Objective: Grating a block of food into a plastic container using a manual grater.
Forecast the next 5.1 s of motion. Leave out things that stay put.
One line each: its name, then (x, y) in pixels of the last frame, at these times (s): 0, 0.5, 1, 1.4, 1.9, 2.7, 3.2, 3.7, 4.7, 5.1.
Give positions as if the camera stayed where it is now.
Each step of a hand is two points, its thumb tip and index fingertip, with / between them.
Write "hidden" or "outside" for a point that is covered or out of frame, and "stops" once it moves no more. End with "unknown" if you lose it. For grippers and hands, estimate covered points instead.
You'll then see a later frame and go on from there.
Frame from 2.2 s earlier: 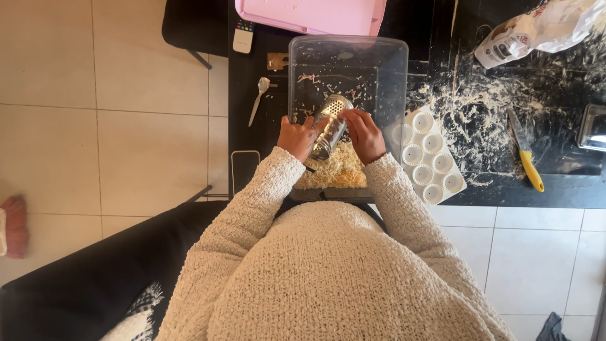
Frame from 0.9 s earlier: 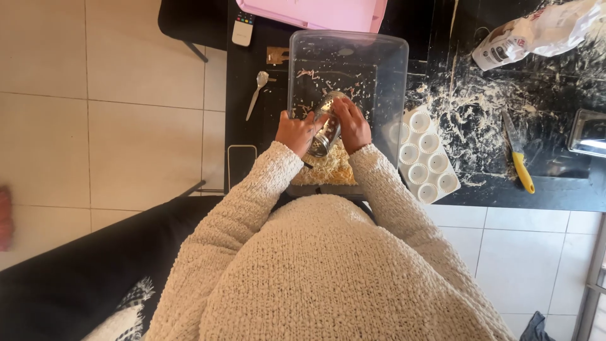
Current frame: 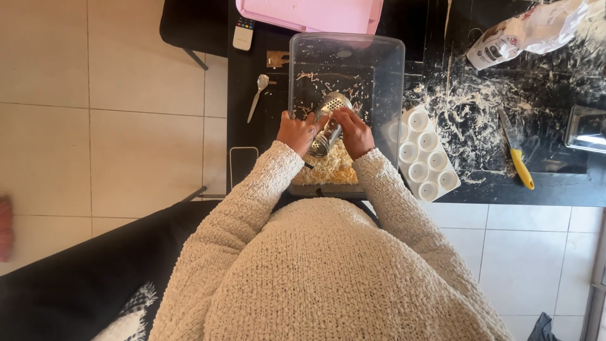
right hand: (339, 118)/(335, 111) (345, 112)/(338, 102) (344, 95)/(339, 86) (355, 104)/(353, 94) (340, 115)/(335, 108) (350, 101)/(344, 97) (358, 99)/(361, 97) (335, 114)/(326, 107) (338, 107)/(332, 95) (359, 101)/(357, 89)

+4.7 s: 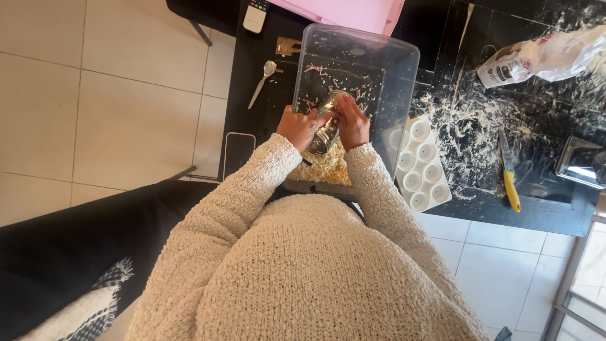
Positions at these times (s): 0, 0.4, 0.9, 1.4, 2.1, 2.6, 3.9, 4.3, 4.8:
pink piece of ham: hidden (361, 101) hidden hidden (350, 114) (352, 114) (362, 98) (351, 114) hidden
right hand: (345, 108)/(341, 95) (368, 105)/(367, 93) (344, 116)/(337, 103) (344, 109)/(340, 98) (356, 109)/(353, 102) (354, 109)/(352, 107) (361, 99)/(361, 92) (352, 113)/(353, 111) (348, 121)/(349, 110)

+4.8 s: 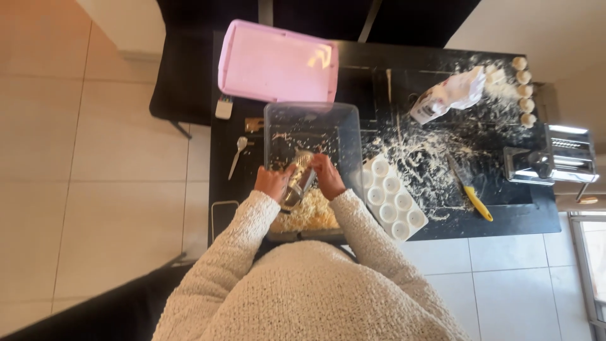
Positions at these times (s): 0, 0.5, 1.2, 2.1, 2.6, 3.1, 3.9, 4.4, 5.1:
cylindrical metal grater: (297, 180) (298, 186) (300, 183) (300, 191) (300, 192) (301, 186) stops
pink piece of ham: hidden hidden (328, 160) (320, 163) (315, 165) (328, 166) (326, 167) (319, 165) (311, 161)
left hand: (285, 176)/(293, 165) (288, 177)/(293, 168) (288, 181)/(296, 171) (288, 183)/(296, 175) (287, 186)/(297, 176) stops
right hand: (316, 166)/(314, 157) (307, 176)/(301, 163) (328, 161)/(329, 152) (310, 177)/(304, 173) (320, 167)/(310, 164) (328, 170)/(330, 159) (330, 167)/(328, 157) (308, 173)/(302, 172) (312, 160)/(306, 157)

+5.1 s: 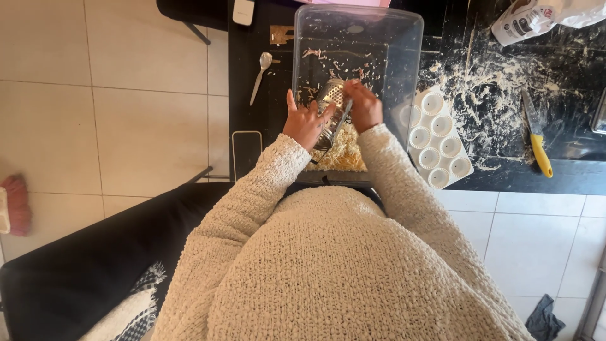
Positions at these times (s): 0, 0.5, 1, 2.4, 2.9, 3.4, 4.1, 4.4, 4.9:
cylindrical metal grater: (331, 114) (332, 116) (337, 116) (334, 98) (333, 102) (332, 103) stops
pink piece of ham: (350, 88) (359, 90) (363, 91) (361, 91) (353, 90) (349, 86) (364, 88) (363, 88) (339, 90)
left hand: (319, 118)/(335, 101) (319, 119)/(336, 103) (320, 111)/(316, 107) (317, 95)/(309, 85) (308, 100)/(312, 93) (308, 99)/(312, 95) stops
right hand: (352, 87)/(345, 83) (359, 91)/(360, 82) (367, 89)/(368, 80) (364, 93)/(367, 82) (353, 92)/(350, 89) (357, 86)/(348, 82) (367, 89)/(372, 75) (359, 87)/(370, 71) (339, 95)/(340, 86)

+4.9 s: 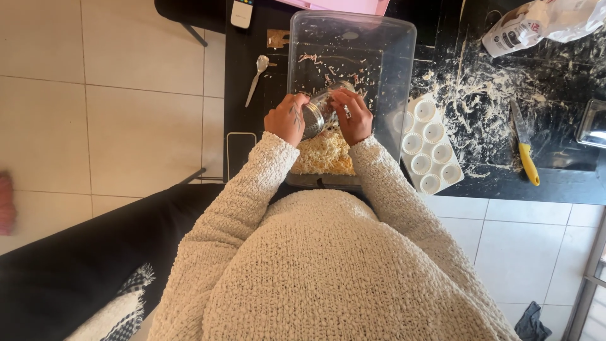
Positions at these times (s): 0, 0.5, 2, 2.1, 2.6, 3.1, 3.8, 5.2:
pink piece of ham: (335, 96) (353, 92) (356, 91) (344, 93) hidden hidden (344, 107) (354, 72)
left hand: (300, 104)/(305, 101) (302, 103)/(305, 100) (300, 104)/(304, 102) (300, 103)/(305, 101) (297, 102)/(303, 101) (296, 103)/(303, 100) (301, 108)/(299, 109) (303, 108)/(300, 113)
right hand: (335, 101)/(337, 92) (359, 89)/(360, 88) (359, 88)/(357, 83) (346, 93)/(344, 88) (340, 92)/(339, 83) (353, 82)/(350, 78) (348, 105)/(346, 99) (349, 73)/(354, 61)

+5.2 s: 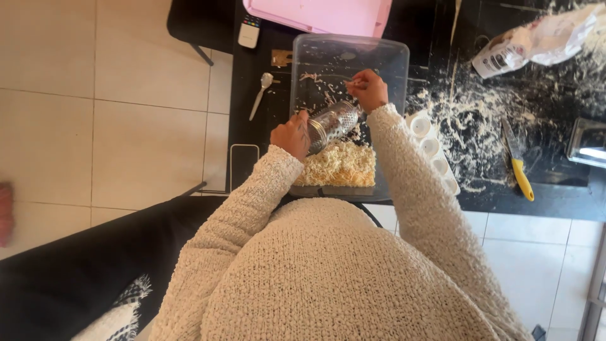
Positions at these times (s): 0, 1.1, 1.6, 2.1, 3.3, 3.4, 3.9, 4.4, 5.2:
cylindrical metal grater: (331, 125) (325, 157) (329, 151) (332, 143) (328, 98) (330, 100) (332, 112) (329, 108) (327, 111)
metal spoon: (260, 94) (267, 100) (318, 100) (363, 116) (377, 128) (370, 143) (367, 139) (368, 127) hidden
left hand: (305, 119)/(303, 124) (272, 111)/(259, 102) (312, 114)/(307, 117) (333, 147)/(316, 157) (304, 82)/(297, 88) (307, 82)/(299, 88) (312, 88)/(305, 96) (305, 86)/(300, 96) (301, 87)/(298, 97)
right hand: (349, 89)/(354, 78) (336, 133)/(336, 122) (343, 122)/(344, 111) (365, 112)/(360, 114) (373, 132)/(368, 137) (363, 146)/(356, 139) (366, 132)/(364, 137) (365, 130)/(362, 125) (359, 134)/(355, 138)

